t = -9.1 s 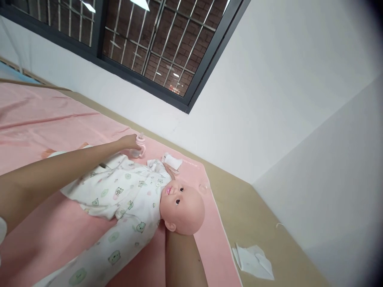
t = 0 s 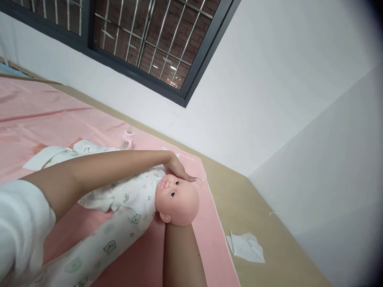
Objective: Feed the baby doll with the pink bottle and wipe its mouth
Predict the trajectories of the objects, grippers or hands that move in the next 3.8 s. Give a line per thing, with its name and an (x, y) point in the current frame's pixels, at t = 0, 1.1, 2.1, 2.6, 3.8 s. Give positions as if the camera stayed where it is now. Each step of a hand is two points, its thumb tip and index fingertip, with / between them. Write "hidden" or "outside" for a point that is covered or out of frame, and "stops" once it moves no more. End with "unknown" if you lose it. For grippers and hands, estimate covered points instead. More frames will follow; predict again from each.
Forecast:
baby doll in white patterned pajamas: (129, 190) (133, 196) (128, 189) stops
folded white tissue: (176, 155) (176, 155) (176, 155) (171, 156) (192, 165)
left hand: (195, 187)/(186, 197) (204, 194)/(195, 199) (164, 158)/(161, 159) (173, 169)/(172, 165) (181, 157)/(183, 150)

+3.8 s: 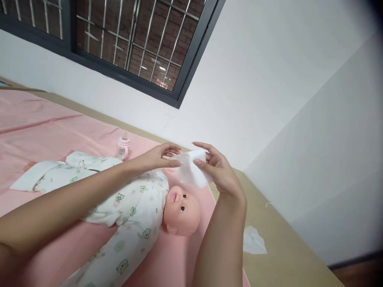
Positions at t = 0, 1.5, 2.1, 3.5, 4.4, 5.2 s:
folded white tissue: (193, 168) (157, 195) (154, 195) (157, 185) (160, 190) hidden
left hand: (182, 163)/(182, 155) (170, 197)/(160, 187) (166, 195)/(160, 190) (163, 184)/(166, 190) (157, 186)/(172, 196) unknown
right hand: (196, 159)/(195, 143) (186, 174)/(185, 173) stops

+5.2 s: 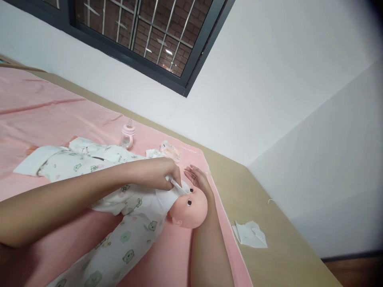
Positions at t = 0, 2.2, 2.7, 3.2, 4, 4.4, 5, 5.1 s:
folded white tissue: hidden (179, 177) (179, 188) (177, 169) (169, 155) (173, 159) (193, 164) (179, 145)
right hand: (191, 168)/(191, 166) (191, 167)/(191, 166) (191, 167)/(191, 166) (193, 166)/(192, 164) (173, 153)/(175, 140) (190, 153)/(185, 154) (199, 155)/(194, 155) (190, 144)/(187, 141)

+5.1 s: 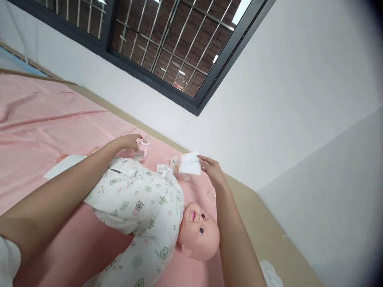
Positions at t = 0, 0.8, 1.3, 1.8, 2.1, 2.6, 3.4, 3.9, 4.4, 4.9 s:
pink baby bottle: (142, 148) (142, 148) (142, 148) (143, 149) (145, 146) (175, 156) (180, 170) stops
clear bottle cap: hidden hidden (209, 196) (216, 198) (219, 188) (219, 168) (199, 173) stops
left hand: (135, 150)/(142, 139) (141, 152)/(145, 143) (142, 152)/(146, 144) (143, 152)/(144, 143) (145, 150)/(147, 139) (169, 162)/(183, 149) (171, 175)/(195, 169) (173, 177)/(187, 169) stops
right hand: (201, 165)/(198, 161) (203, 173)/(202, 170) (213, 191)/(219, 187) (213, 194)/(219, 193) (218, 187)/(222, 186) (219, 170)/(223, 160) (193, 177)/(199, 163) (190, 174)/(196, 164) stops

